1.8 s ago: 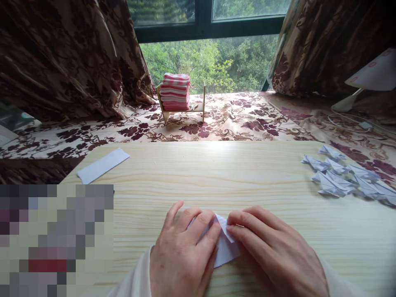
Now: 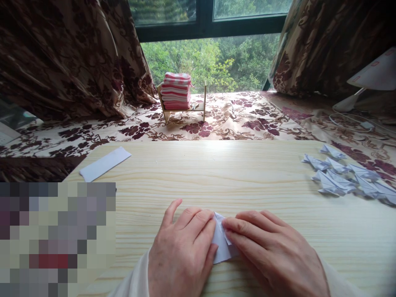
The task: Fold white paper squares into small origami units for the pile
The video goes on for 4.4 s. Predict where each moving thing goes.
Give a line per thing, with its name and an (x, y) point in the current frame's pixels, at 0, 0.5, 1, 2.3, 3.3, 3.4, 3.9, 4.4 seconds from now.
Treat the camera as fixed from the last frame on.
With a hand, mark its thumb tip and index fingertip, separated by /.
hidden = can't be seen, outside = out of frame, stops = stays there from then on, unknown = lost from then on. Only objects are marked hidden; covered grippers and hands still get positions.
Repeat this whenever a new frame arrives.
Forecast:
right hand: (236, 240)/(224, 239) (243, 248)/(220, 238) (242, 245)/(220, 235) (237, 245)/(222, 238) (243, 268)/(220, 247) (246, 266)/(224, 245) (247, 251)/(230, 231) (251, 252)/(235, 236)

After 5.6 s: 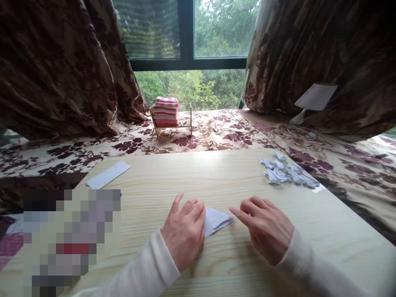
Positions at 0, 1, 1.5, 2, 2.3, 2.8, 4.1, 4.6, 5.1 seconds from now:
white folded paper square: (212, 220) (204, 204) (200, 204) (202, 204) (204, 205) (204, 204) (205, 212) (203, 216) (206, 207)
left hand: (204, 220)/(209, 209) (197, 193)/(202, 201) (195, 191)/(202, 198) (196, 196)/(203, 198) (200, 197)/(205, 199) (202, 199)/(208, 200) (198, 196)/(200, 200) (188, 187)/(190, 191) (203, 202)/(204, 213)
right hand: (240, 217)/(228, 218) (204, 187)/(205, 192) (202, 196)/(201, 204) (206, 193)/(205, 193) (205, 193)/(205, 198) (206, 192)/(209, 200) (201, 199)/(204, 208) (201, 203)/(206, 214) (203, 192)/(207, 201)

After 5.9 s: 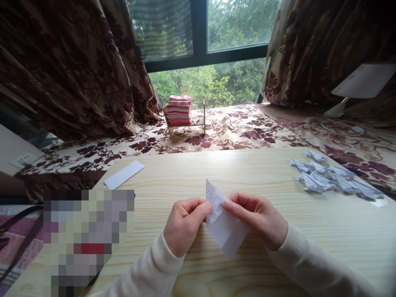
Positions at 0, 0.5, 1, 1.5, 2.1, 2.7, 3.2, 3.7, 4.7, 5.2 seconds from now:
white folded paper square: (224, 220) (224, 210) (216, 219) (218, 232) (216, 228) (217, 240) (212, 239) (213, 238) (217, 238) (220, 238)
left hand: (214, 204)/(215, 220) (223, 213)/(221, 213) (211, 205)/(212, 216) (219, 217)/(226, 216) (218, 213)/(225, 221) (213, 216)/(220, 226) (204, 208)/(209, 211) (207, 208)/(216, 221) (217, 209)/(210, 231) (219, 211)/(215, 233)
right hand: (223, 201)/(225, 214) (227, 194)/(224, 208) (229, 201)/(225, 181) (235, 207)/(218, 208) (231, 209)/(217, 206) (229, 212)/(214, 210) (235, 216)/(216, 216) (234, 216)/(217, 217) (224, 207)/(222, 214) (222, 212)/(228, 221)

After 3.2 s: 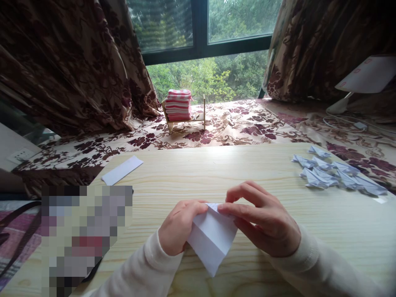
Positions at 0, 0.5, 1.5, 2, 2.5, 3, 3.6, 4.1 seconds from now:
white folded paper square: (212, 235) (213, 235) (217, 235) (220, 234) (217, 234) (215, 212) (231, 214) (233, 225)
left hand: (204, 204)/(209, 207) (207, 205)/(216, 218) (218, 205)/(210, 227) (220, 208)/(215, 229) (216, 205)/(218, 220) (208, 191)/(211, 193) (225, 199)/(226, 210) (223, 202)/(222, 219)
right hand: (236, 212)/(216, 212) (235, 212)/(217, 213) (225, 203)/(222, 210) (223, 209)/(229, 218) (224, 204)/(226, 215) (231, 190)/(225, 197) (234, 192)/(234, 199) (228, 200)/(228, 201)

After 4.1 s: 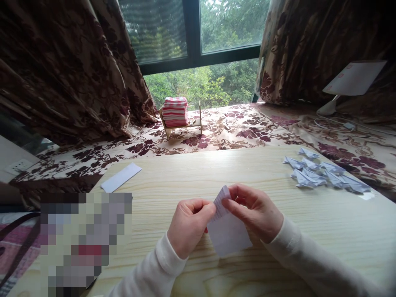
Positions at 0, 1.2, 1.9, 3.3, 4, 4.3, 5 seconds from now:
white folded paper square: (226, 226) (222, 227) (222, 225) (223, 209) (218, 210) (217, 209) (216, 208)
left hand: (217, 205)/(217, 222) (215, 208)/(215, 220) (214, 207)/(215, 221) (212, 208)/(210, 212) (209, 209)/(214, 216) (208, 211)/(214, 214) (209, 208)/(212, 218)
right hand: (222, 203)/(222, 204) (223, 208)/(208, 208) (225, 207)/(208, 208) (224, 193)/(222, 199) (223, 202)/(222, 205) (222, 202)/(221, 206) (220, 204)/(219, 207)

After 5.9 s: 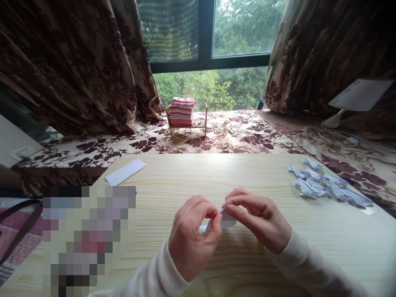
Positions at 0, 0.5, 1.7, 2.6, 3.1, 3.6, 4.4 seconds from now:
white folded paper square: (226, 219) (224, 213) (228, 210) (222, 215) (225, 221) (222, 218) (227, 222)
left hand: (214, 212)/(219, 224) (212, 209)/(215, 219) (209, 211)/(210, 210) (214, 217)/(223, 222) (216, 219)/(226, 226) (219, 219)/(223, 212) (221, 218)/(227, 219)
right hand: (227, 207)/(222, 213) (228, 203)/(224, 209) (238, 201)/(235, 206) (231, 213)/(227, 212) (229, 214)/(228, 220) (233, 212)/(233, 218) (231, 209)/(227, 212)

